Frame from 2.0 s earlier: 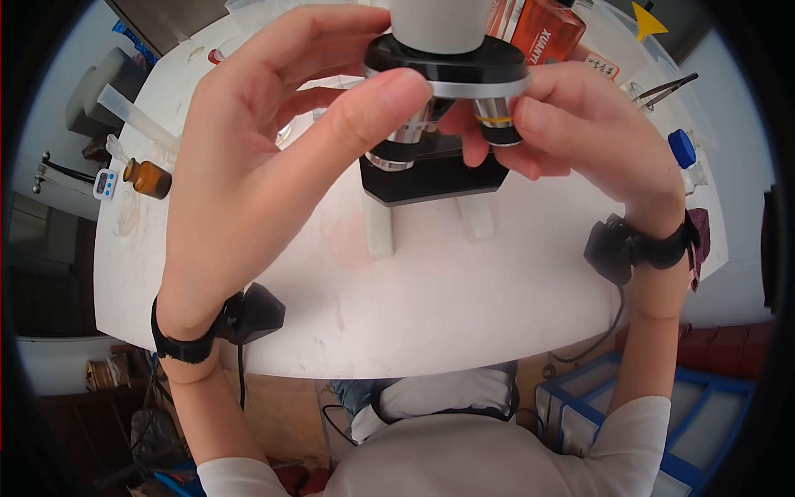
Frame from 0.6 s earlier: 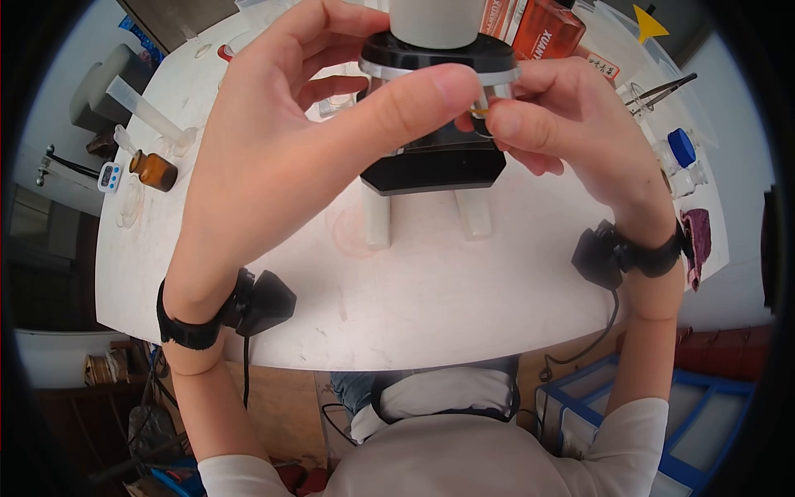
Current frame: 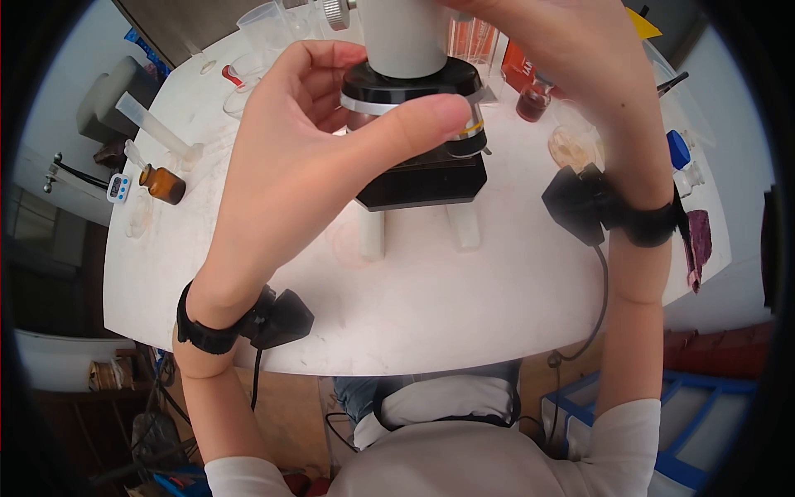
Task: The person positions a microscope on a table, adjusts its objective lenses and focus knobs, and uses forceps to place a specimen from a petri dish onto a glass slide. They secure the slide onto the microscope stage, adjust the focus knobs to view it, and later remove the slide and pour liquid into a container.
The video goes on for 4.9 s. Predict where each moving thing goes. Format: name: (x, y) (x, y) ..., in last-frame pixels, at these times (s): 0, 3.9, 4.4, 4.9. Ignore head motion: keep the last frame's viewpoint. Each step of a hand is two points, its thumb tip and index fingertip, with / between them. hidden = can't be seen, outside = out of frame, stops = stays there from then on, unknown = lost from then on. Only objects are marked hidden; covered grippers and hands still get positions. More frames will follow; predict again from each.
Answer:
left hand: (440, 114)/(381, 52) (422, 155)/(339, 36) (397, 155)/(354, 31) (370, 147)/(356, 44)

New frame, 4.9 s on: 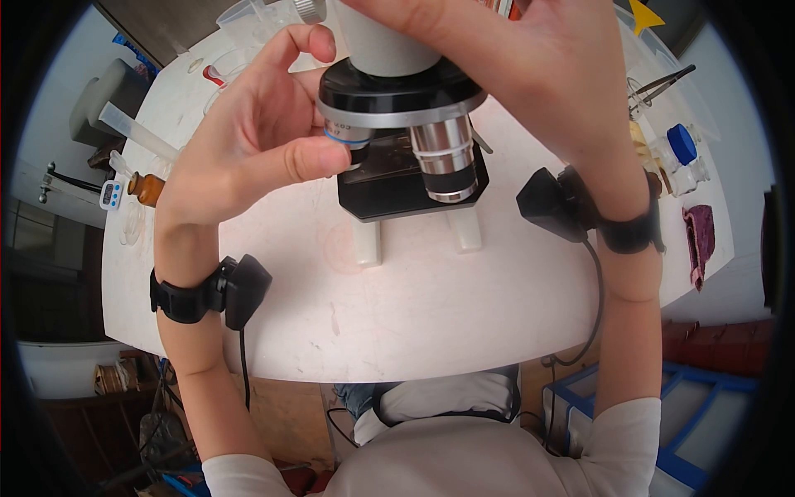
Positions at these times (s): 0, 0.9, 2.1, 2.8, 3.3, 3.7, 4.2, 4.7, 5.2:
black revolving nosepiece with objective lenses: (402, 107) (406, 113) (410, 137) stops
silver ridged focus knob: (309, 9) (309, 9) (309, 9) outside outside outside outside outside outside
left hand: (344, 164)/(329, 39) (380, 185)/(299, 75) outside (329, 9)/(335, 5) (274, 24)/outside (278, 31)/outside (280, 18)/outside (307, 110)/(304, 81) (338, 200)/(352, 132)

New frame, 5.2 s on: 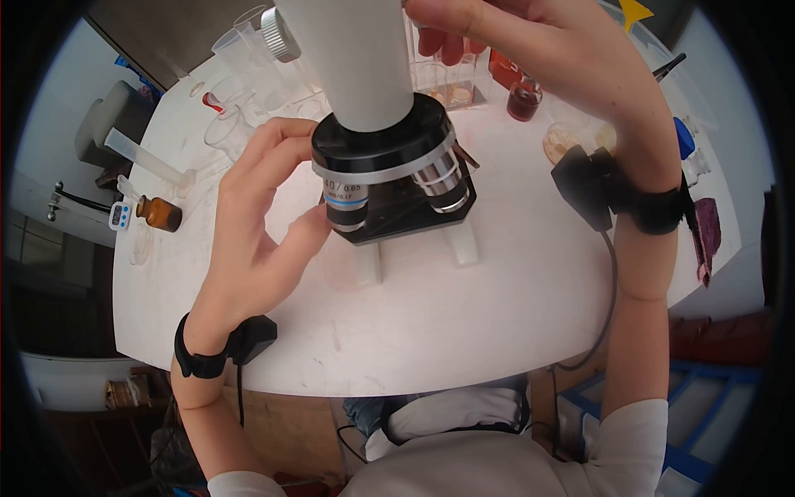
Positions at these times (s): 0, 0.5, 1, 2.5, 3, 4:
left hand: (323, 222)/(332, 158) (367, 230)/(351, 170) (340, 217)/(322, 181) (330, 192)/(330, 151) (344, 193)/(342, 145) (351, 196)/(334, 139)
right hand: (412, 4)/(432, 9) outside/(421, 5) outside/(424, 4) outside/(423, 6) outside/(421, 9) (482, 167)/(507, 145)

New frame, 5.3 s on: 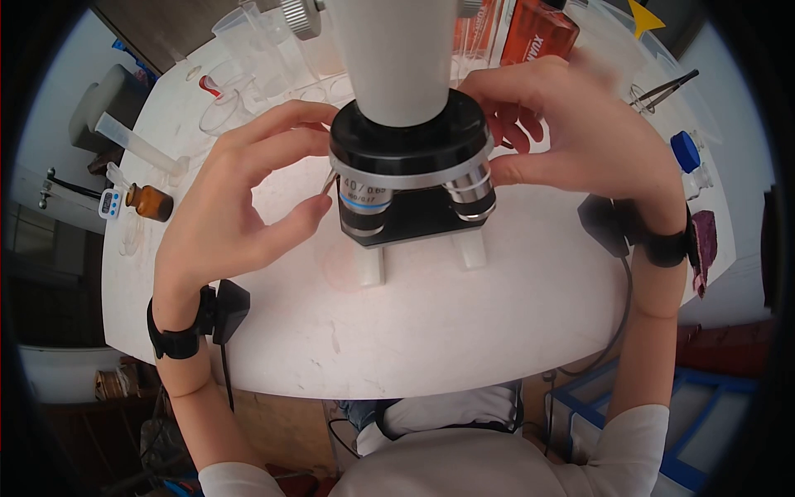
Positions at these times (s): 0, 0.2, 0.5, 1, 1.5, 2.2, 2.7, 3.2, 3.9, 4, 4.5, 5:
metal stage clip: (329, 181) (318, 172) (314, 173) (314, 173) (314, 173) (314, 173) (314, 173) (314, 173) (314, 173) (314, 173) (318, 169) (311, 177)
left hand: (310, 202)/(335, 153) (298, 197)/(326, 145) (328, 208)/(343, 131) (365, 208)/(354, 146) (351, 199)/(342, 145) (351, 217)/(345, 164) (340, 220)/(343, 167) (349, 189)/(345, 113) (354, 209)/(349, 126) (353, 214)/(352, 129) (330, 185)/(346, 121) (333, 187)/(338, 156)
right hand: (494, 166)/(477, 127) (496, 171)/(478, 131) (496, 169)/(480, 130) (497, 165)/(482, 134) (494, 158)/(483, 136) (505, 185)/(493, 157) (505, 181)/(504, 159) (499, 157)/(475, 120) (500, 157)/(476, 126) (501, 157)/(478, 127) (502, 151)/(479, 122) (491, 145)/(490, 134)

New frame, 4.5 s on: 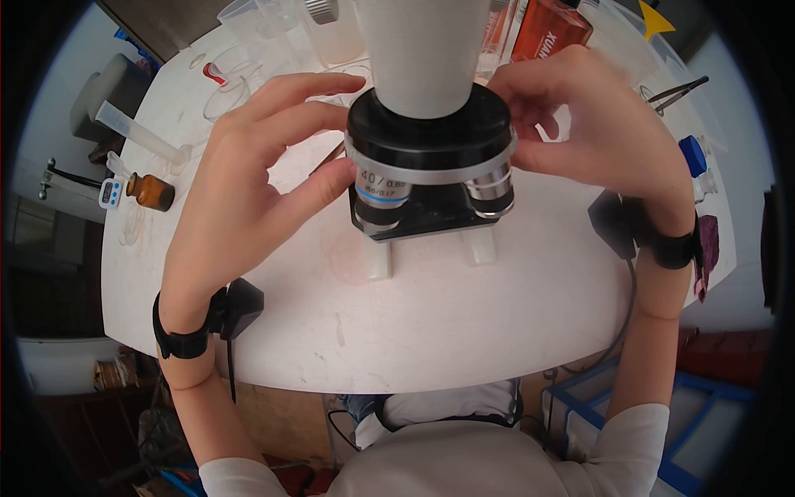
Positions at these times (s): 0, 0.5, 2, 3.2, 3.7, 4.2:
silver ridged focus knob: (322, 9) (322, 9) (322, 9) (322, 9) outside outside
silver ridged focus knob: (488, 0) (488, 0) (488, 0) (488, 0) outside outside
left hand: (341, 175)/(360, 109) (344, 177)/(351, 146) (350, 213)/(359, 160) (165, 52)/(187, 6) outside (288, 30)/outside
right hand: (518, 147)/(496, 116) (506, 140)/(506, 129) (515, 189)/(502, 136) (623, 0)/outside outside (488, 0)/outside

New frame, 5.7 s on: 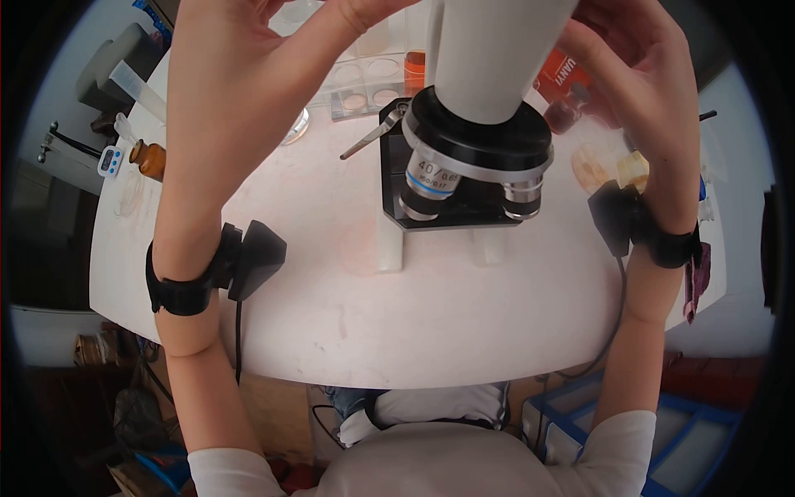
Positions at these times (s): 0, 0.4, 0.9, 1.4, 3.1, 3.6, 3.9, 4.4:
silver ridged focus knob: hidden hidden hidden hidden hidden (624, 65) (614, 50) (596, 40)
left hand: outside outside (403, 4)/outside (397, 24)/(389, 4) outside (361, 6)/outside (361, 6)/outside outside
right hand: (537, 21)/outside (577, 26)/outside (631, 54)/(619, 31) (626, 53)/(620, 24) (581, 3)/(547, 39) (618, 93)/(618, 65) (605, 81)/(611, 53) (608, 56)/(578, 59)

